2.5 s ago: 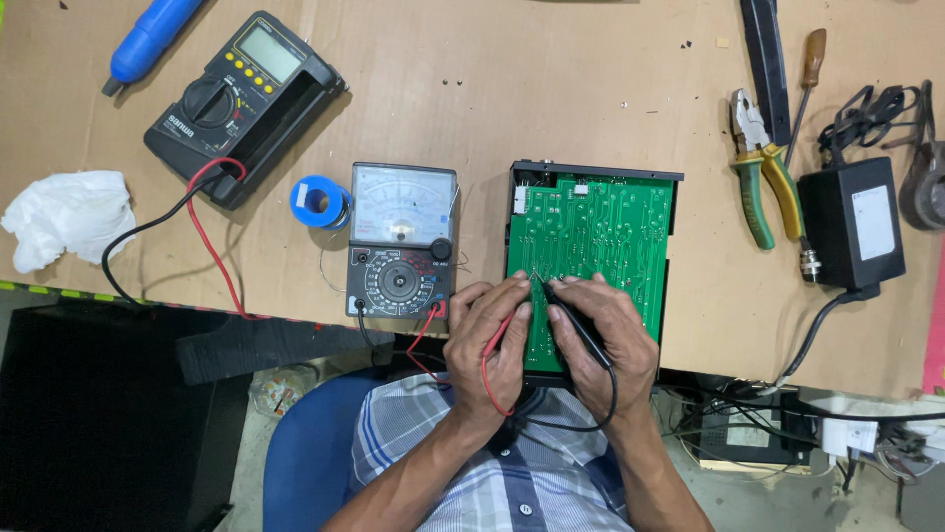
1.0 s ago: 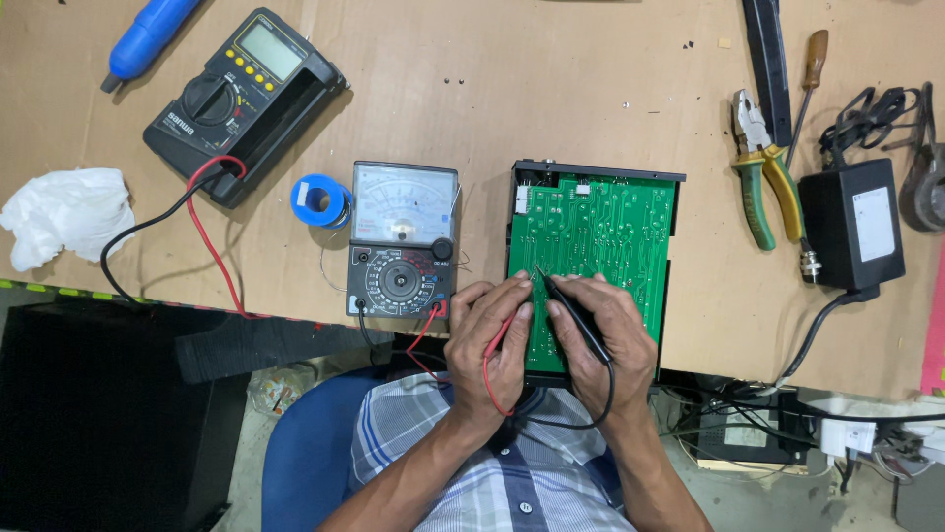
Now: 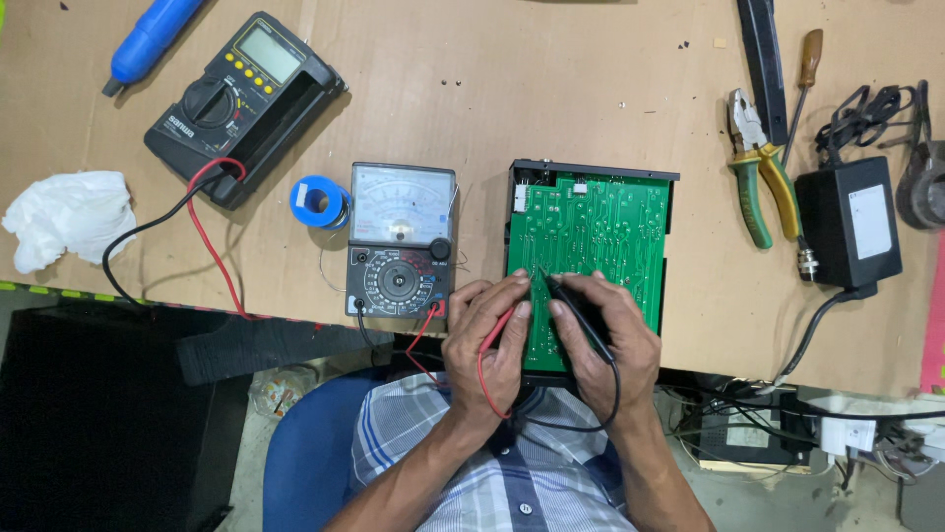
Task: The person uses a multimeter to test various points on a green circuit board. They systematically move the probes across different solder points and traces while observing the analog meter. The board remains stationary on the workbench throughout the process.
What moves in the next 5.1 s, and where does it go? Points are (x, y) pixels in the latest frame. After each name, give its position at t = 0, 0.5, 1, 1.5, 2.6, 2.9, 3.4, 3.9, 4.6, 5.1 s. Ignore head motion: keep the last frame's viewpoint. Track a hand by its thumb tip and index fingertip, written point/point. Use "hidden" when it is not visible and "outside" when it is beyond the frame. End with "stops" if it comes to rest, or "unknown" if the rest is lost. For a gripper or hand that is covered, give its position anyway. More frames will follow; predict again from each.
red multimeter probe: (502, 321) (510, 301) (506, 304) (505, 305) (502, 292) stops
black multimeter probe: (580, 318) (591, 304) (588, 302) (591, 304) (576, 287) stops
left hand: (527, 304)/(530, 282) (536, 286)/(538, 265) (535, 287)/(540, 267) (531, 287)/(535, 266) (529, 270)/(530, 246) (530, 269)/(531, 245) (524, 272)/(527, 250) stops
right hand: (552, 301)/(562, 281) (564, 284)/(567, 272) (561, 285)/(561, 272) (564, 282)/(567, 270) (546, 268)/(549, 256) (545, 268)/(548, 256) (548, 267)/(551, 253) (543, 268)/(546, 254) stops

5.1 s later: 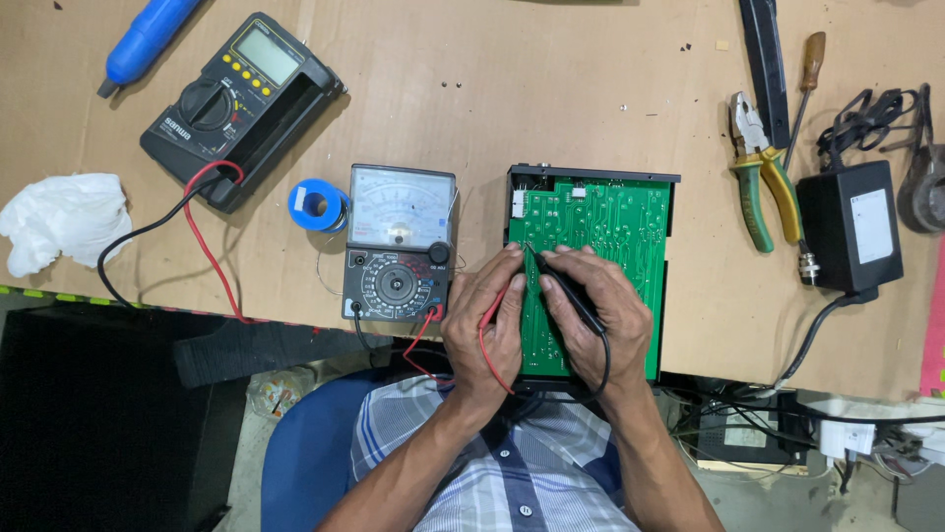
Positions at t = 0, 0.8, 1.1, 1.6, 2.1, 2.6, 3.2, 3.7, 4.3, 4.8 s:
red multimeter probe: (498, 300) (493, 297) (494, 298) (495, 299) (494, 299) (498, 304) (558, 365) (549, 383) stops
black multimeter probe: (570, 294) (567, 292) (565, 292) (567, 293) (568, 293) (637, 319) (623, 400) (622, 396) stops
left hand: (525, 277)/(525, 255) (517, 277)/(518, 257) (518, 275)/(519, 256) (517, 277)/(521, 256) (517, 277)/(520, 256) (523, 284)/(523, 261) (578, 349)/(571, 332) (578, 365)/(577, 350) (568, 368)/(569, 351) (569, 363)/(570, 349)
right hand: (541, 275)/(545, 261) (538, 278)/(545, 261) (536, 277)/(540, 258) (534, 280)/(539, 261) (535, 280)/(540, 262) (613, 300)/(636, 271) (599, 367)/(613, 354) (592, 359)/(598, 351) stops

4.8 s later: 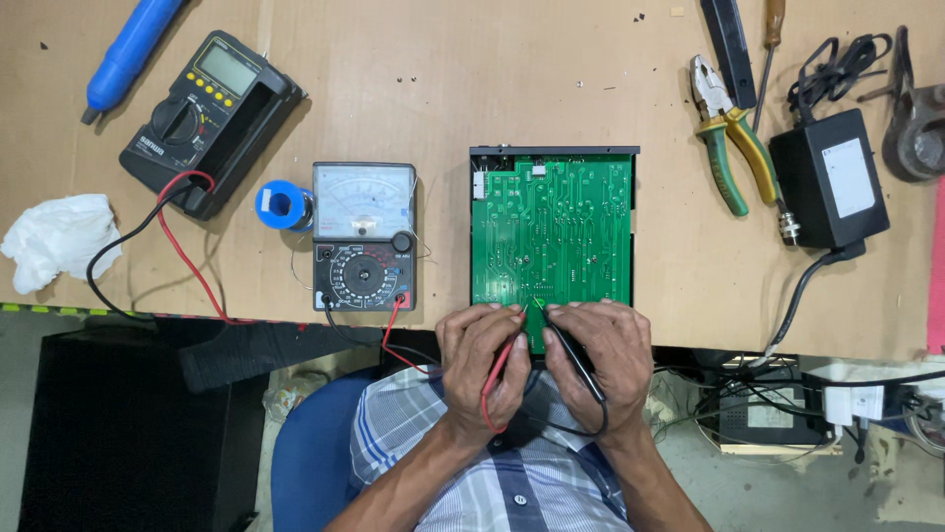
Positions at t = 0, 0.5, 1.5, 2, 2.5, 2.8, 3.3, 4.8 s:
red multimeter probe: (502, 356) (505, 349) (505, 348) (498, 339) stops
black multimeter probe: (574, 358) (574, 356) (574, 355) (570, 348) (566, 346) (565, 345) (568, 345) (565, 333)
left hand: (525, 336)/(525, 322) (524, 329)/(522, 313) (525, 324)/(524, 313) (518, 319)/(513, 303) stops
right hand: (543, 328)/(547, 317) (541, 329)/(547, 317) (544, 329)/(550, 316) (542, 322)/(548, 304) (538, 320)/(545, 305) (539, 319)/(544, 303) (540, 319)/(544, 303) (539, 301)/(542, 292)

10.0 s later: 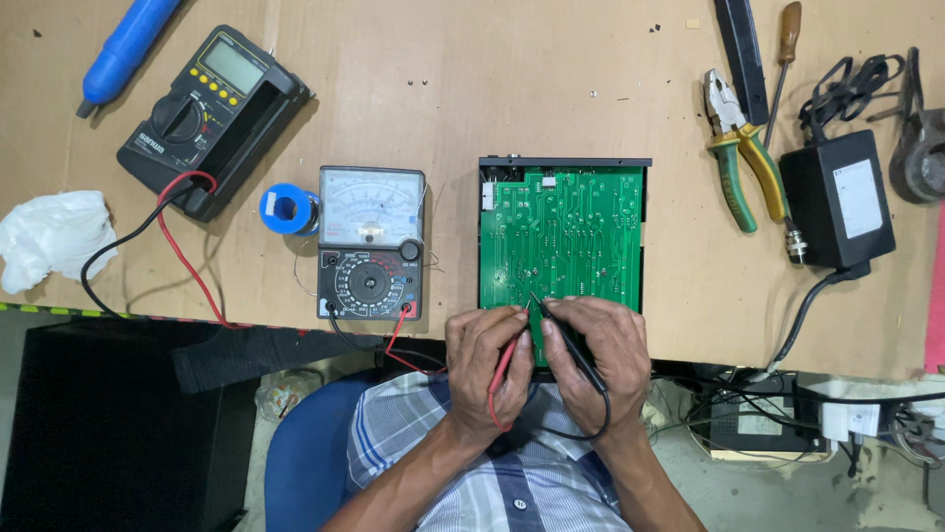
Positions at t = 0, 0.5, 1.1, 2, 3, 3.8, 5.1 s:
red multimeter probe: (506, 355) (502, 336) (517, 349) (515, 344) stops
black multimeter probe: (574, 347) (575, 343) (588, 365) (589, 346) stops
right hand: (544, 319)/(548, 308) (546, 313)/(552, 304) (559, 341)/(573, 319) (560, 315)/(563, 309) stops

